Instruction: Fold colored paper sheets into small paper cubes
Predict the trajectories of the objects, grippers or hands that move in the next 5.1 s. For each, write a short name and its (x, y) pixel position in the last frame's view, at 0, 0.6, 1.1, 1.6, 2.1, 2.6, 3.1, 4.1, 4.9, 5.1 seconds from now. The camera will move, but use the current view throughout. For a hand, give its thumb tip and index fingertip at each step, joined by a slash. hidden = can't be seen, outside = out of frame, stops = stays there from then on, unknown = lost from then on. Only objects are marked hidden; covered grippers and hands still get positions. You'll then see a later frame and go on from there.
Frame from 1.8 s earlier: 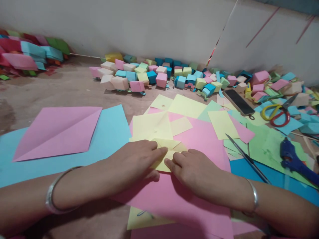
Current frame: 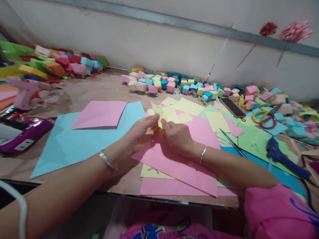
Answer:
creased yellow origami paper: (159, 118) (169, 110) (172, 117) (172, 112) (172, 114) (169, 114) (172, 115) (172, 117) (176, 117) (176, 118)
left hand: (160, 115)/(158, 122) (171, 116)/(171, 113) (173, 114)/(176, 110) (171, 116)/(171, 111) (174, 115)/(173, 111) (173, 112)/(170, 111) (173, 114)/(175, 112) (169, 115)/(169, 113) (170, 117)/(175, 113) (170, 115)/(175, 114)
right hand: (167, 130)/(164, 123) (170, 123)/(168, 117) (179, 112)/(179, 112) (179, 114)/(180, 112) (176, 115)/(176, 114) (176, 114)/(175, 115) (178, 111)/(179, 110) (176, 115)/(175, 112) stops

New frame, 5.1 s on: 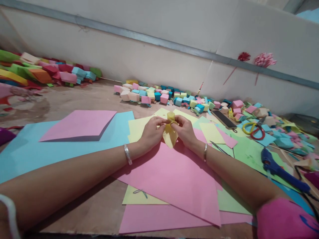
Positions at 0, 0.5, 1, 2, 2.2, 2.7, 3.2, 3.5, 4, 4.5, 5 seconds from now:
left hand: (164, 125)/(170, 124) (164, 125)/(167, 124) (163, 127)/(167, 125) (161, 125)/(163, 119) (161, 123)/(163, 119) (164, 129)/(168, 123) (167, 125)/(167, 121) (165, 126)/(165, 122) (166, 124)/(163, 123) (165, 122)/(163, 122) (163, 126)/(165, 125)
right hand: (173, 125)/(170, 122) (171, 127)/(168, 124) (172, 128)/(169, 123) (174, 128)/(172, 126) (173, 130)/(171, 129) (175, 128)/(175, 126) (175, 125)/(175, 122) (175, 125)/(174, 126) (173, 125)/(173, 127) (172, 126)/(173, 127) (171, 127)/(170, 128)

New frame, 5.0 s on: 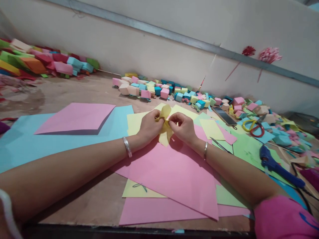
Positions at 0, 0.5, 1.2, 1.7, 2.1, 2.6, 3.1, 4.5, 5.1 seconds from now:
creased yellow origami paper: (165, 124) (167, 127) (166, 125) (167, 126) (168, 129) (169, 130) (171, 129) (171, 127) (170, 116)
left hand: (163, 121)/(165, 120) (164, 124)/(166, 124) (167, 123)/(165, 119) (167, 125)/(168, 120) (168, 125)/(168, 121) (170, 124)/(170, 121) (169, 115)/(168, 116) (168, 118)/(169, 113) (165, 115)/(165, 115)
right hand: (171, 123)/(171, 123) (171, 123)/(172, 122) (173, 121)/(173, 122) (174, 122)/(176, 122) (172, 124)/(172, 122) (175, 123)/(175, 120) (180, 123)/(174, 120) (176, 112)/(181, 120) (179, 111)/(180, 116)

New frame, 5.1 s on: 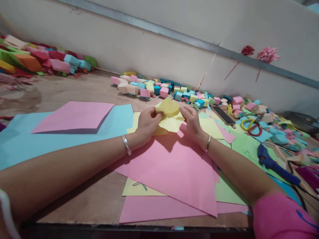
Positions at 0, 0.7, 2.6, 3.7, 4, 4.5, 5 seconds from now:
creased yellow origami paper: (169, 115) (163, 120) (171, 121) (171, 124) (172, 125) (172, 124) (171, 128)
left hand: (164, 114)/(165, 114) (165, 115)/(161, 112) (164, 120)/(164, 115) (167, 117)/(170, 116) (171, 119)/(170, 120) (170, 114)/(169, 120) (168, 123)/(167, 122)
right hand: (179, 110)/(179, 115) (171, 120)/(173, 122) (175, 118)/(174, 116) (171, 118)/(172, 117) (171, 119)/(170, 118) (172, 122)/(171, 119) (172, 125)/(169, 122)

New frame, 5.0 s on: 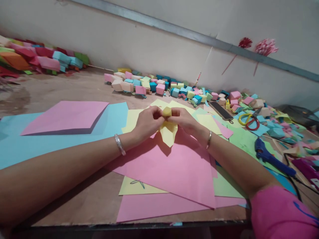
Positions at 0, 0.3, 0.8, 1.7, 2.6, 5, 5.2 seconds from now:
creased yellow origami paper: (168, 125) (165, 124) (169, 131) (171, 137) (166, 132) stops
left hand: (164, 120)/(163, 119) (160, 119)/(163, 116) (162, 123)/(164, 123) (163, 129)/(165, 129) (166, 125)/(165, 123) unknown
right hand: (168, 122)/(166, 119) (171, 112)/(169, 113) (173, 127)/(169, 126) (171, 131)/(168, 129) (174, 125)/(171, 123) (171, 118)/(168, 120) (172, 121)/(169, 123)

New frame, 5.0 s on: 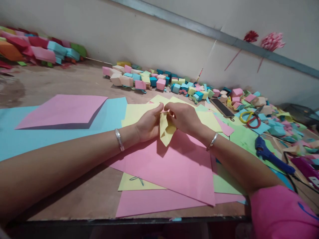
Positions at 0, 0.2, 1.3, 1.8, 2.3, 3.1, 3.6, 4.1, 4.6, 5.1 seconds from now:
creased yellow origami paper: (166, 128) (166, 130) (170, 101) (170, 105) (165, 106) (164, 106) (166, 111) (165, 111) (166, 113) (170, 108)
right hand: (171, 114)/(168, 116) (172, 117)/(170, 119) (167, 113)/(171, 109) (167, 112)/(168, 113) (166, 113)/(172, 113) (167, 112)/(166, 112) (167, 113)/(169, 112) (167, 113)/(167, 115) (168, 115)/(170, 119) (174, 109)/(173, 111)

